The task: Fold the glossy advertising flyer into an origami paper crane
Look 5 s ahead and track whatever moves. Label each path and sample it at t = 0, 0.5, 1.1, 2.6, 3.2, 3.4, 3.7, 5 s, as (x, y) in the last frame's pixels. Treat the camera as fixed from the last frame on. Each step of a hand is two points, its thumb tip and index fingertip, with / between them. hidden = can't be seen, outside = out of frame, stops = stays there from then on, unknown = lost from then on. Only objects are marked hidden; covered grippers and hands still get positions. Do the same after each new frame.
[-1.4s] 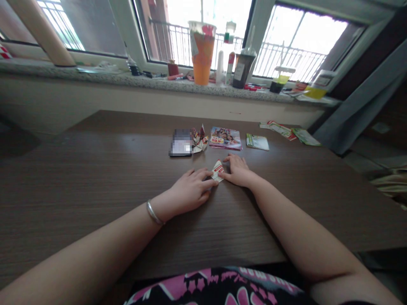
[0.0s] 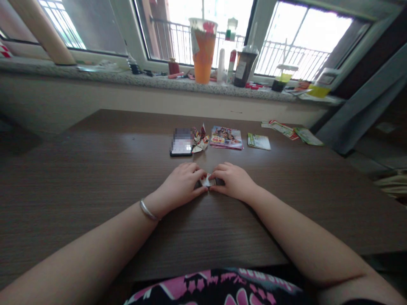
folded glossy paper flyer: (208, 182) (208, 184) (208, 183) (207, 184) (207, 184) (208, 184) (208, 185) (205, 174)
left hand: (207, 189)/(205, 179) (202, 181)/(200, 182) (201, 181)/(199, 183) (200, 182)/(199, 185) (190, 182)/(189, 183) (189, 183)/(189, 183) (190, 182)/(190, 184) (196, 174)/(200, 176)
right hand: (210, 188)/(209, 182) (214, 184)/(213, 184) (217, 182)/(215, 179) (212, 183)/(213, 185) (221, 182)/(222, 184) (222, 183)/(222, 184) (222, 183)/(223, 185) (219, 180)/(211, 175)

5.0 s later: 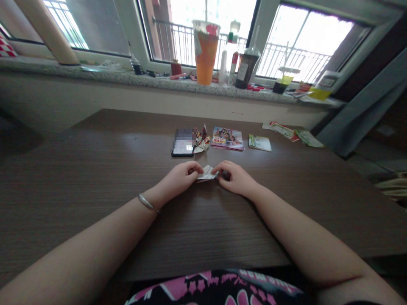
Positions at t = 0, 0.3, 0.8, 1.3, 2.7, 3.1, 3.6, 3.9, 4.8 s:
left hand: (197, 173)/(201, 175) (208, 174)/(204, 176) (202, 178)/(204, 178) (199, 183)/(203, 186) (208, 195)/(209, 176) (209, 181)/(211, 170) (207, 180)/(209, 165) (207, 178)/(209, 166) (204, 181)/(208, 168)
right hand: (220, 179)/(212, 175) (215, 175)/(215, 175) (215, 178)/(215, 179) (220, 181)/(221, 186) (213, 180)/(210, 177) (210, 182)/(211, 176) (208, 178)/(209, 162) (207, 177)/(210, 160) (212, 160)/(216, 162)

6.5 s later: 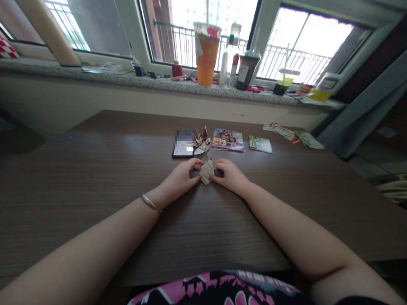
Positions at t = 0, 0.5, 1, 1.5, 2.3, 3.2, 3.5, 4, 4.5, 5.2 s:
left hand: (202, 177)/(205, 167) (198, 177)/(204, 178) (198, 179)/(203, 181) (193, 180)/(196, 183) (200, 179)/(204, 172) (204, 183)/(203, 169) (204, 183)/(202, 172) (203, 182)/(206, 167) (202, 175)/(207, 163) (203, 181)/(206, 183)
right hand: (209, 178)/(211, 174) (213, 177)/(205, 177) (214, 178)/(206, 180) (218, 178)/(212, 182) (210, 181)/(209, 172) (210, 178)/(207, 171) (210, 176)/(208, 172) (211, 174)/(212, 172) (214, 170)/(213, 169) (215, 173)/(209, 173)

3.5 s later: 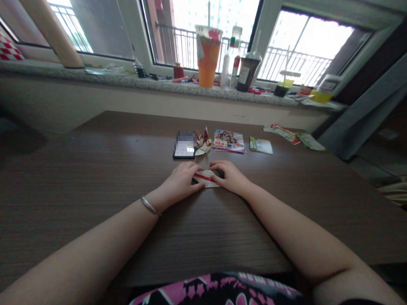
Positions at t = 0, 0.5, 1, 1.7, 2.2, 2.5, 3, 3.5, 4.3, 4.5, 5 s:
left hand: (205, 184)/(203, 173) (204, 182)/(207, 168) (204, 176)/(208, 165) (204, 182)/(207, 184) (203, 183)/(207, 186) (204, 182)/(207, 181) (202, 179)/(199, 176) (202, 179)/(202, 171) (201, 180)/(205, 179) (198, 180)/(206, 181) (199, 182)/(205, 184)
right hand: (211, 177)/(209, 173) (212, 175)/(213, 173) (215, 171)/(214, 171) (215, 174)/(210, 174) (213, 176)/(210, 174) (214, 175)/(212, 171) (210, 181)/(214, 179) (211, 180)/(208, 169) (214, 180)/(207, 179) (214, 180)/(207, 181) (216, 180)/(206, 183)

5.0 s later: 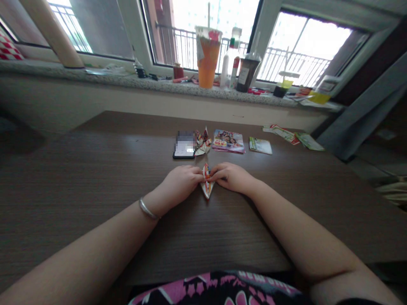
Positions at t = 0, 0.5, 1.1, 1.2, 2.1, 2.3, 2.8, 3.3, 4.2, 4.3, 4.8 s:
left hand: (199, 181)/(206, 183) (197, 181)/(202, 184) (206, 186)/(213, 183) (207, 187)/(214, 183) (203, 181)/(204, 180) (203, 181)/(201, 181) (204, 183)/(201, 182) (205, 182)/(203, 182) (202, 183)/(202, 182) stops
right hand: (216, 180)/(206, 182) (219, 180)/(212, 183) (212, 179)/(211, 173) (213, 177)/(209, 170) (210, 183)/(209, 182) (209, 184)/(208, 183) (209, 184)/(209, 184) (208, 185)/(207, 181) (208, 179)/(213, 180) (209, 178)/(213, 179) (208, 177)/(217, 179)

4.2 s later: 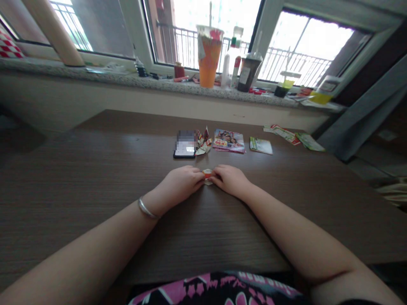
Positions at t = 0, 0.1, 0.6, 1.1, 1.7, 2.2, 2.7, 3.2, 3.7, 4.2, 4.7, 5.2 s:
left hand: (204, 182)/(203, 182) (203, 182)/(204, 181) (202, 184)/(205, 183) (203, 184)/(204, 184) (202, 184)/(202, 185) (201, 184)/(202, 184) (206, 190)/(212, 180) (207, 190)/(212, 181) (206, 185)/(207, 182) (205, 180)/(204, 179) (209, 179)/(207, 174) (206, 180)/(208, 177)
right hand: (210, 178)/(214, 179) (210, 177)/(214, 179) (210, 177)/(218, 179) (209, 177)/(218, 179) (212, 177)/(219, 178) (214, 178)/(221, 178) (217, 176)/(220, 178) (217, 177)/(220, 175) (219, 172)/(217, 171) (218, 175)/(215, 175) (215, 180)/(211, 176) (211, 183)/(210, 177)

